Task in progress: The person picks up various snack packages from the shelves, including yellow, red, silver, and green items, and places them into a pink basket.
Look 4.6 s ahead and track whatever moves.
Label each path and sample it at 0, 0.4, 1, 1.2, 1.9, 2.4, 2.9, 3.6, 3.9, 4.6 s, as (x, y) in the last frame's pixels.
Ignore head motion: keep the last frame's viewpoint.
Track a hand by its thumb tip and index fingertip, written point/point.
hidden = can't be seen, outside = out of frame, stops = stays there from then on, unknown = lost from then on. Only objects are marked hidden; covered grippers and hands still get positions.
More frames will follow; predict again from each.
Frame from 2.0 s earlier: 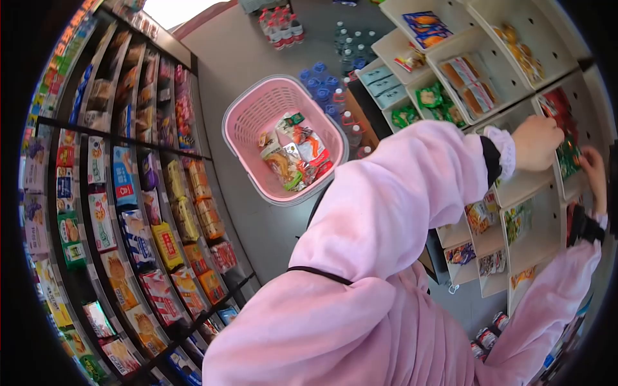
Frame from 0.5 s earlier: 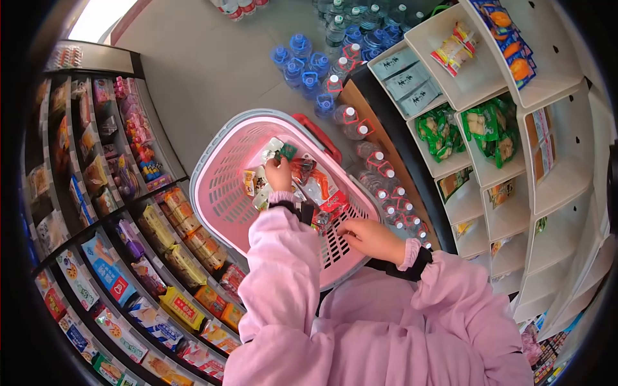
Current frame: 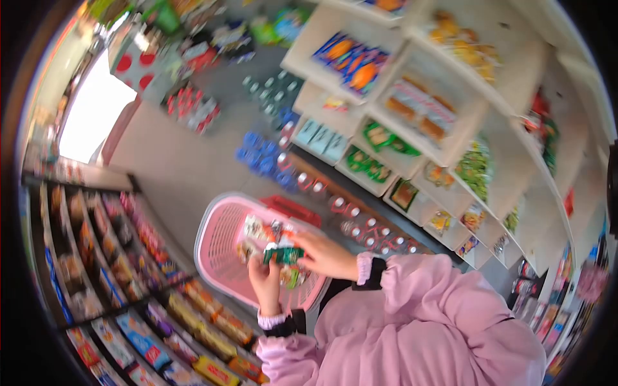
small dark green snack packet: (284, 256) (433, 277) (608, 224) (603, 207) hidden hidden hidden hidden hidden hidden
clear packet with round yellow egg: (242, 250) (242, 250) (242, 250) (242, 250) (242, 250) (242, 250) (242, 251) (255, 253) (301, 259) (475, 147)
left hand: (273, 260)/(268, 256) (382, 255)/(384, 244) (571, 184)/(569, 163) (570, 165)/(566, 143) (540, 191)/(546, 180) (280, 251)/(280, 243) (246, 256)/(242, 256) (247, 255)/(244, 253) (290, 262)/(290, 261) (514, 184)/(506, 151)
right hand: (300, 258)/(293, 240) (403, 267)/(401, 249) (577, 200)/(582, 183) (580, 198)/(585, 183) (553, 211)/(555, 195) (328, 245)/(321, 237) (281, 262)/(280, 260) (292, 256)/(289, 255) (323, 265)/(319, 244) (526, 186)/(522, 172)

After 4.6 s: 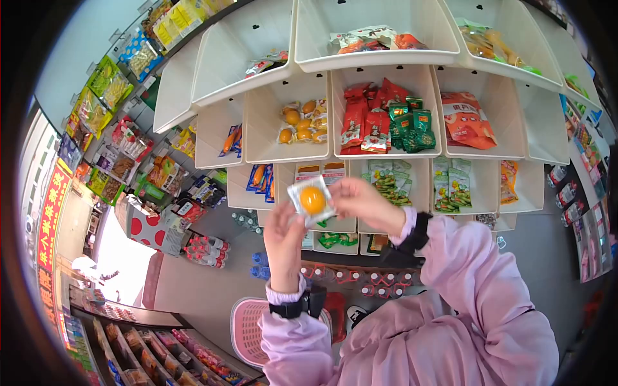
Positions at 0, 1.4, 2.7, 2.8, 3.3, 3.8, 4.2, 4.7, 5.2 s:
white and orange snack pouch: (281, 319) (281, 319) (279, 321) (277, 322) (270, 325) (314, 255) (423, 85) (372, 5) (372, 32)
left hand: (299, 216)/(290, 202) (262, 307)/(259, 301) (285, 325)/(287, 324) (281, 327)/(282, 326) (282, 336)/(281, 332) (324, 276)/(322, 269) (410, 150)/(402, 126) (360, 25)/(340, 15) (348, 20)/(341, 11)
right hand: (330, 203)/(325, 196) (281, 261)/(271, 256) (283, 321)/(282, 315) (282, 321)/(285, 318) (279, 326)/(278, 324) (343, 271)/(336, 264) (459, 140)/(449, 127) (390, 17)/(385, 17) (388, 21)/(377, 11)

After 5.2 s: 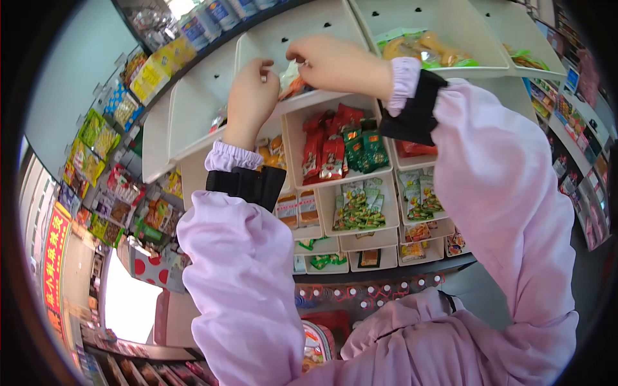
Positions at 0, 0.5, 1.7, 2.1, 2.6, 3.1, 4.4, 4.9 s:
white and red packet with blue logo: hidden hidden (306, 337) (298, 342) (280, 339) (291, 303) (140, 146) (166, 148)
left hand: (272, 72)/(269, 63) (244, 274)/(236, 264) (296, 360)/(298, 357) (299, 361)/(300, 358) (288, 351)/(289, 345) (304, 327)/(290, 317) (134, 171)/(135, 165) (158, 149)/(159, 148)
right hand: (304, 65)/(294, 57) (276, 257)/(268, 253) (316, 335)/(316, 330) (304, 344)/(306, 342) (285, 338)/(285, 337) (319, 312)/(317, 310) (150, 147)/(146, 139) (168, 156)/(170, 146)

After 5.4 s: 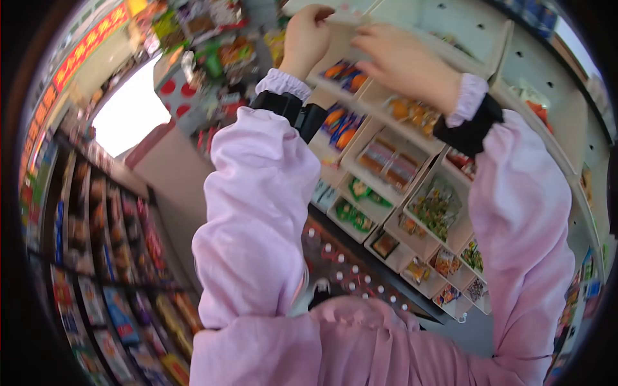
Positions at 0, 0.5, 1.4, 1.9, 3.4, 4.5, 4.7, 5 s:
green-edged chicken foot pouch: (256, 287) (256, 287) (256, 287) (258, 289) (320, 260) (603, 184) (590, 181) (585, 182)
left hand: (319, 22)/(328, 10) (256, 240)/(258, 232) (255, 295)/(252, 290) (257, 298)/(253, 296) (323, 282)/(324, 275) (604, 205)/(609, 162) (596, 194)/(596, 165) (589, 185)/(589, 168)
right hand: (364, 62)/(364, 48) (359, 223)/(348, 211) (278, 290)/(276, 289) (277, 293)/(279, 293) (351, 296)/(350, 291) unknown

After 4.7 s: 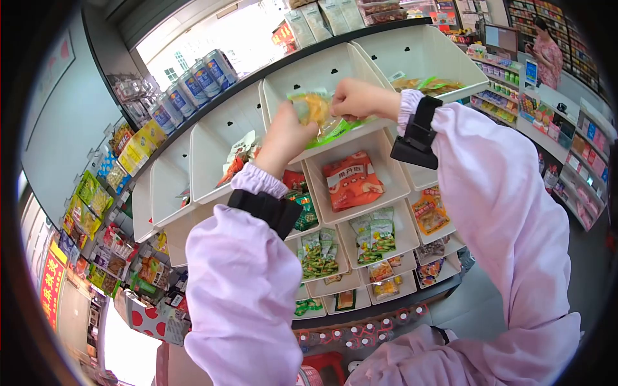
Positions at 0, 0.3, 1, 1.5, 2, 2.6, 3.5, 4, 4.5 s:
white and orange snack pouch: hidden hidden outside outside outside outside (282, 385) (296, 361) (284, 312)
left hand: (314, 122)/(294, 108) (309, 128)/(297, 120) (295, 304)/(290, 296) outside/(285, 384) outside outside outside (289, 372)/(286, 368) (287, 334)/(277, 319)
right hand: (331, 113)/(339, 117) (335, 112)/(335, 117) (308, 287)/(301, 283) (288, 367)/(286, 367) outside (317, 385)/(319, 383) outside (303, 361)/(301, 361) (309, 319)/(301, 315)

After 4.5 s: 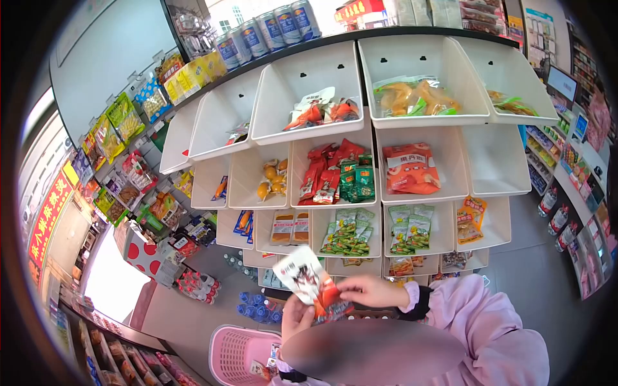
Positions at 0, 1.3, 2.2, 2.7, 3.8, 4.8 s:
white and orange snack pouch: (310, 283) (324, 107) hidden hidden hidden hidden
white and orange snack pouch: (260, 369) (260, 369) (260, 369) (260, 369) (254, 359) (285, 288)
left hand: (314, 308)/(307, 290) (306, 96)/(312, 86) (218, 320)/(218, 313) (255, 374)/(255, 372) (259, 366)/(260, 366) (289, 317)/(282, 305)
right hand: (344, 297)/(336, 290) (343, 112)/(336, 111) (240, 297)/(235, 295) (261, 357)/(260, 357) (260, 358)/(262, 357) (317, 306)/(314, 303)

